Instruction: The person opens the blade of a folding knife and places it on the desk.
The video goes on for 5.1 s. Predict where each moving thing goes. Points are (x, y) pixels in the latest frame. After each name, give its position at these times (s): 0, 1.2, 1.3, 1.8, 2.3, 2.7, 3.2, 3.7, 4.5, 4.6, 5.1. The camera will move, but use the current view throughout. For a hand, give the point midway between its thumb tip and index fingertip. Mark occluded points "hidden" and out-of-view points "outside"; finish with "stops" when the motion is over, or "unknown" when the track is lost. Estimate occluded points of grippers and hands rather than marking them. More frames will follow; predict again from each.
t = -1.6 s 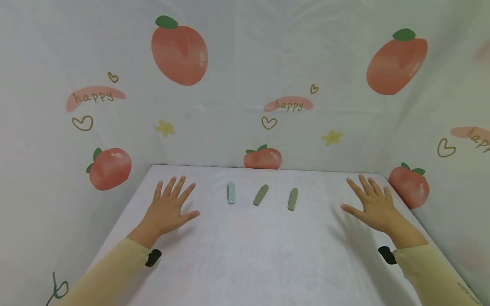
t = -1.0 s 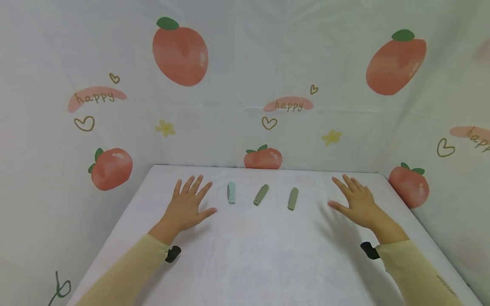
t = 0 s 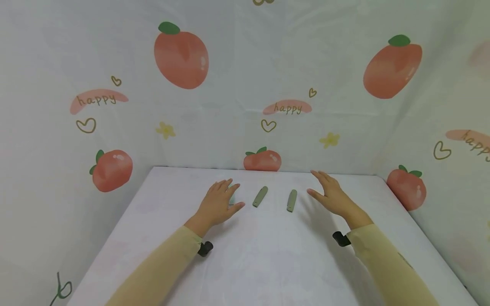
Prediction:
olive green folding knife: (292, 201) (292, 201) (292, 201) (292, 201) (291, 199) (292, 199) (292, 199) (288, 204) (290, 212) stops
left hand: (238, 195) (274, 201) (276, 202) (283, 203) (286, 204) (288, 206) (287, 209) (284, 215) (287, 214) (287, 212) (287, 209)
right hand: (309, 182) (295, 186) (294, 187) (293, 189) (292, 192) (293, 191) (295, 190) (291, 196) stops

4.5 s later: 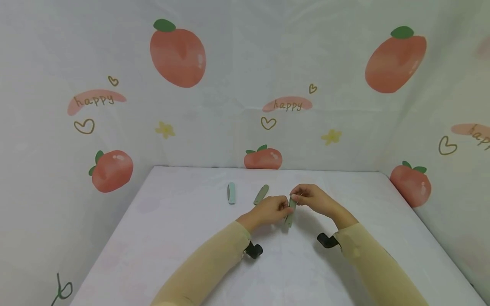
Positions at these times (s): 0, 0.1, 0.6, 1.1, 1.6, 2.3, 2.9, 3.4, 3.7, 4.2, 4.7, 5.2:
olive green folding knife: (291, 212) (291, 213) (290, 212) (290, 212) (288, 212) (286, 209) (287, 208) (285, 213) (286, 218) (286, 220) (287, 207) (285, 195)
left hand: (288, 213) (288, 211) (288, 208) (286, 207) (283, 207) (274, 197) (271, 195) (269, 203) (267, 210) (266, 213) (262, 200) (257, 193)
right hand: (290, 198) (291, 198) (291, 198) (294, 199) (293, 200) (298, 203) (298, 200) (294, 203) (294, 207) (293, 210) (297, 199) (298, 191)

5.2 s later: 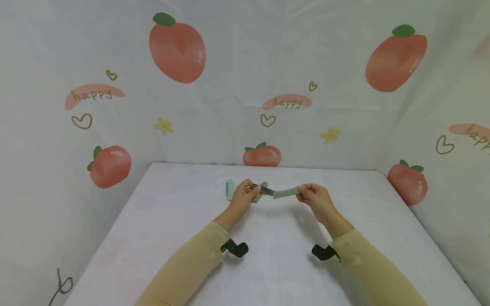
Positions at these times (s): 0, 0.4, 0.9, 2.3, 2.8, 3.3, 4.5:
olive green folding knife: (284, 193) (284, 187) (283, 188) (284, 211) (289, 211) (295, 209) (303, 215)
left hand: (256, 190) (255, 187) (254, 189) (254, 216) (259, 216) (259, 208) (254, 191)
right hand: (297, 188) (298, 185) (296, 187) (299, 211) (303, 212) (309, 211) (319, 218)

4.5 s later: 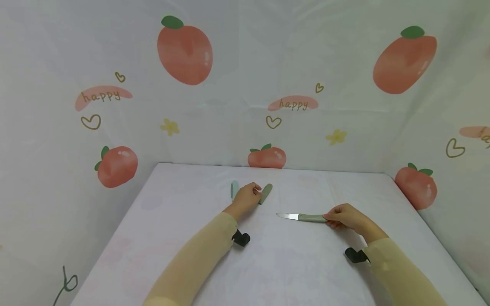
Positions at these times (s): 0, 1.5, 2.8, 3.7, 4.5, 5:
olive green folding knife: (266, 193) (268, 194) (281, 200) (280, 209) (278, 214) (280, 211)
left hand: (259, 193) (260, 198) (274, 207) (278, 210) (274, 209) (265, 199)
right hand: (324, 221) (319, 206) (289, 194) (283, 198) (282, 202) (289, 201)

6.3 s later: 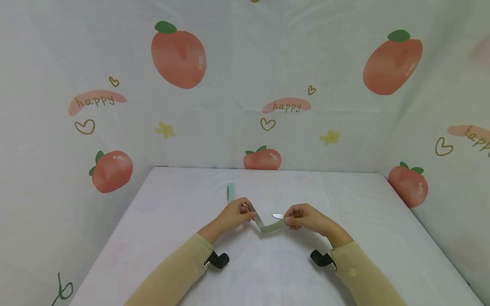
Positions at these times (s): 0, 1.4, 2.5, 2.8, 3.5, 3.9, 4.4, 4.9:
olive green folding knife: (273, 227) (275, 211) (273, 207) (273, 210) (273, 217) (272, 220) (273, 225) (273, 228)
left hand: (252, 214) (244, 208) (243, 207) (244, 211) (242, 219) (241, 223) (238, 220) (231, 202)
right hand: (284, 223) (288, 210) (289, 208) (288, 212) (288, 220) (288, 222) (288, 227) (289, 230)

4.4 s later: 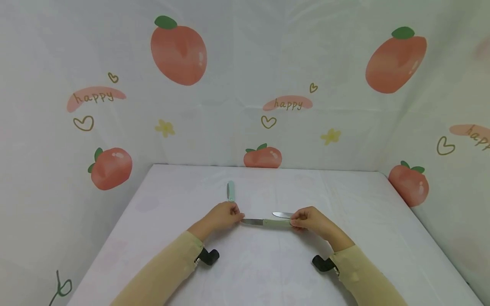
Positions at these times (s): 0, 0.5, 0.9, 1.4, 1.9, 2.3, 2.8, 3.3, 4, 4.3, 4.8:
light blue folding knife: (230, 191) (230, 191) (230, 191) (230, 191) (231, 191) (233, 192) (240, 194) (252, 198) (261, 204) (262, 208) (264, 215)
left hand: (238, 219) (232, 200) (230, 191) (228, 188) (227, 192) (230, 193) (238, 193) (250, 197) (260, 202) (262, 205) (262, 211)
right hand: (289, 225) (289, 229) (292, 230) (294, 229) (295, 225) (293, 218) (285, 205) (275, 197) (267, 193) (265, 195) (264, 200)

